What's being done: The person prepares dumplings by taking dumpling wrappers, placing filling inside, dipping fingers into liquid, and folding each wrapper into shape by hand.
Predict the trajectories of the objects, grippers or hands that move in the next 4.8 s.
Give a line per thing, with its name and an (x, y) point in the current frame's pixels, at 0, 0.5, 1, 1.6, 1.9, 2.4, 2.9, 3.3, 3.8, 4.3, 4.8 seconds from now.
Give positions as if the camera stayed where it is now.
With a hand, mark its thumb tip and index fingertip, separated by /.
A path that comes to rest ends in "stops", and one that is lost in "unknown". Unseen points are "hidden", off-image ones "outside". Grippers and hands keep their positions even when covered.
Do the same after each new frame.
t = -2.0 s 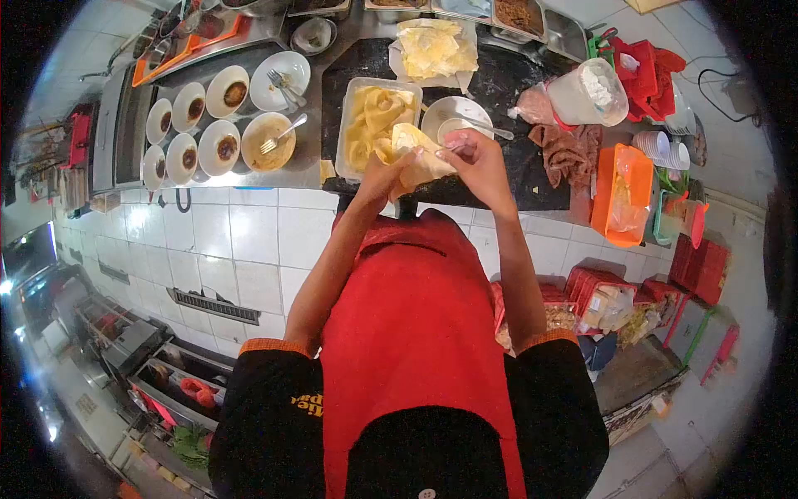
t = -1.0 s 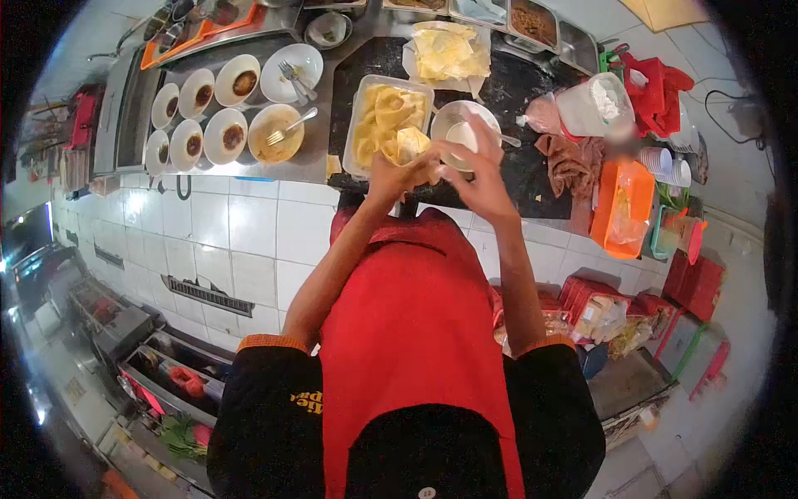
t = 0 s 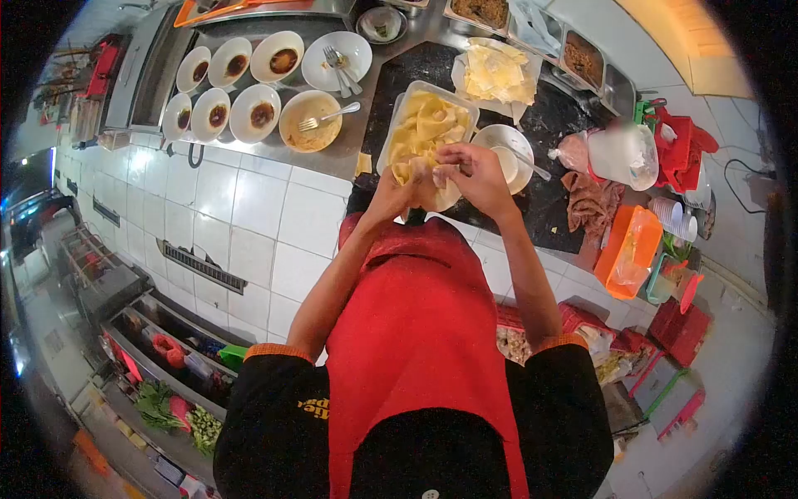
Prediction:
bunch of yellow dumpling wrappers: (411, 182) (364, 174) (396, 166) (441, 179) (443, 179) (437, 188) (371, 184) (373, 176) (414, 176) (444, 189) (429, 184)
yellow dumpling: (434, 181) (421, 128) hidden hidden hidden hidden hidden hidden hidden hidden hidden
yellow dumpling: hidden hidden hidden (435, 156) (438, 160) (446, 173) (442, 148) (422, 138) hidden hidden hidden
left hand: (425, 172)/(424, 165) (341, 146)/(361, 136) (383, 135)/(407, 122) (452, 155)/(441, 140) (460, 165)/(447, 148) (440, 157)/(432, 144) (367, 156)/(377, 150) (351, 151)/(370, 132) (402, 144)/(422, 129) (436, 162)/(454, 169) (404, 151)/(438, 152)
right hand: (440, 166)/(440, 153) (432, 124)/(432, 112) (419, 159)/(422, 147) (468, 170)/(475, 151) (468, 178)/(467, 155) (461, 163)/(462, 148) (454, 144)/(454, 128) (435, 129)/(436, 112) (438, 174)/(444, 157) (469, 179)/(470, 165) (481, 189)/(487, 175)

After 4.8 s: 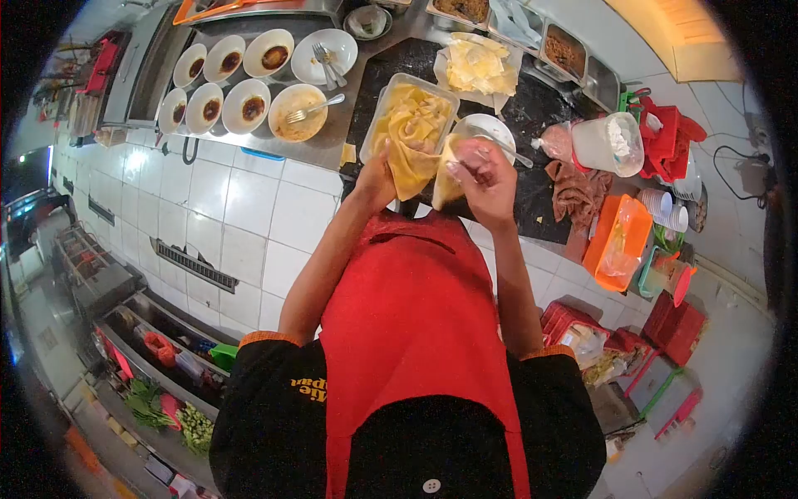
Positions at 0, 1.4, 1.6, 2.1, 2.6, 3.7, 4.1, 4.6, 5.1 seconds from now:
bunch of yellow dumpling wrappers: (409, 168) (430, 171) (428, 174) (406, 182) (346, 170) (401, 159) (404, 161) (419, 168) (424, 172)
yellow dumpling: (449, 172) (430, 153) (434, 160) (421, 171) (408, 142) hidden hidden hidden hidden
yellow dumpling: hidden hidden hidden hidden hidden hidden (412, 158) (434, 161) (420, 152)
left hand: (384, 136)/(418, 138) (445, 157)/(437, 152) (430, 145)/(426, 141) (411, 156)/(418, 157) (330, 145)/(342, 141) (381, 132)/(407, 131) (378, 138)/(402, 135) (431, 151)/(431, 141) (443, 160)/(438, 151)
right hand: (454, 165)/(459, 150) (459, 165)/(460, 145) (457, 165)/(458, 147) (427, 164)/(428, 153) (406, 137)/(407, 127) (422, 155)/(424, 144) (438, 152)/(447, 135) (449, 153)/(448, 127) (451, 167)/(443, 148)

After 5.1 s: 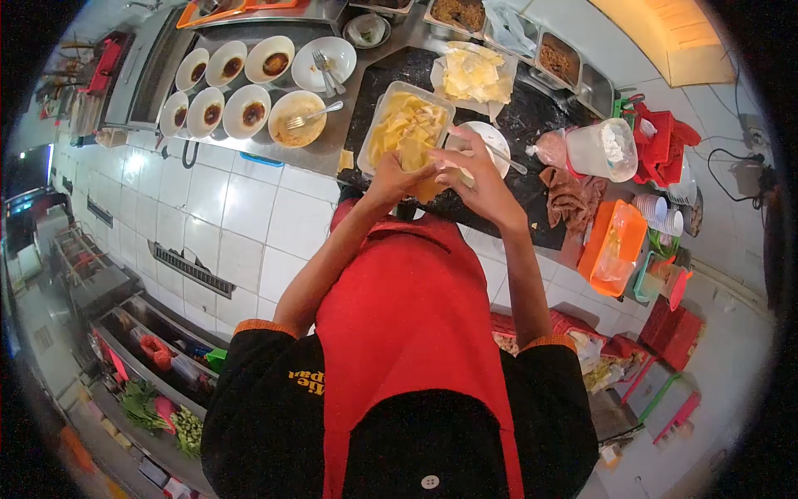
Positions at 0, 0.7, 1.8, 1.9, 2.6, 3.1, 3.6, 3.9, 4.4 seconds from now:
bunch of yellow dumpling wrappers: (419, 177) (416, 180) (364, 175) (380, 171) (408, 172) (410, 168) (418, 170) (427, 177) (406, 179)
yellow dumpling: (415, 157) (416, 161) (383, 153) hidden hidden hidden hidden hidden hidden
left hand: (438, 165)/(433, 156) (420, 159)/(420, 154) (355, 156)/(362, 151) (369, 151)/(376, 142) (407, 163)/(410, 154) (426, 172)/(419, 169) (416, 159)/(419, 156) (431, 170)/(433, 162) (403, 163)/(408, 165)
right hand: (445, 172)/(438, 154) (433, 160)/(431, 141) (391, 157)/(396, 141) (389, 171)/(392, 153) (423, 174)/(430, 157) (432, 180)/(429, 156) (443, 175)/(445, 157) (442, 171)/(443, 156) (417, 174)/(415, 157)

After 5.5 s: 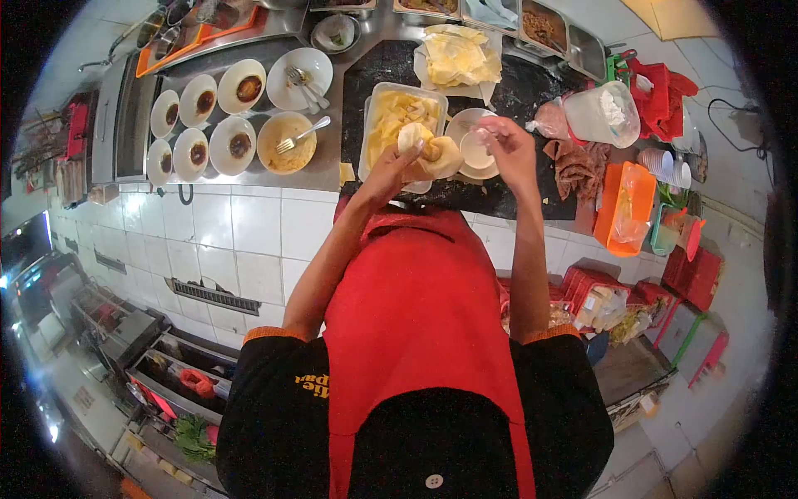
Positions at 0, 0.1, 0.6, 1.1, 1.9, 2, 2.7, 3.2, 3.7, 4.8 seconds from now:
bunch of yellow dumpling wrappers: (429, 151) (431, 152) (435, 162) (408, 165) (442, 168) (440, 168) (444, 184) (432, 189) (404, 187) hidden
left hand: (417, 143)/(430, 148) (418, 144)/(430, 146) (418, 154)/(428, 162) (418, 165)/(413, 160) (456, 178)/(450, 175) (451, 174)/(446, 171) (438, 172)/(443, 161) (412, 167)/(442, 174) (396, 176)/(407, 169) unknown
right hand: (479, 134)/(481, 121) (487, 142)/(489, 128) (463, 170)/(465, 152) (477, 180)/(480, 162) (462, 190)/(462, 162) (468, 185)/(468, 159) (457, 175)/(457, 153) (441, 193)/(433, 167) (607, 131)/(618, 121) (439, 126)/(436, 127)

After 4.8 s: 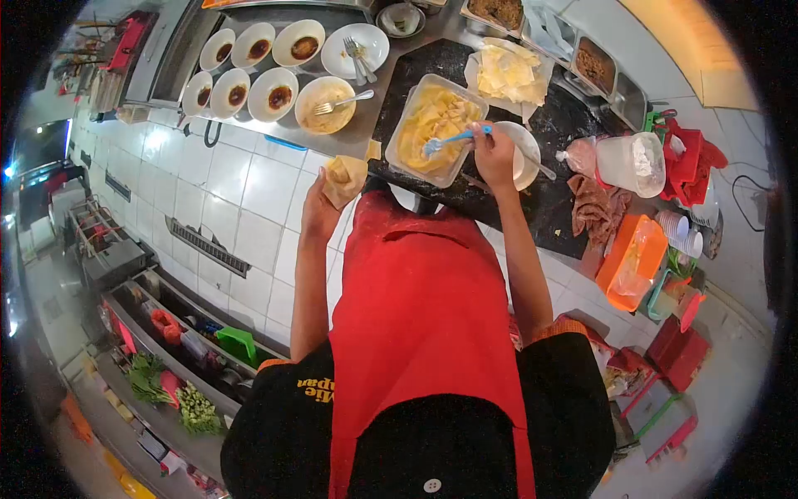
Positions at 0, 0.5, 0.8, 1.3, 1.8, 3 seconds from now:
bunch of yellow dumpling wrappers: hidden (341, 185) (348, 182) (429, 122) (465, 109) hidden
blue plastic spoon: (454, 138) (476, 103) (450, 140) (640, 171) (643, 190) hidden
right hand: (477, 125)/(473, 126) (492, 100)/(491, 99) (460, 145)/(457, 135) (661, 203)/(649, 192) (639, 189)/(643, 189) (506, 69)/(512, 44)

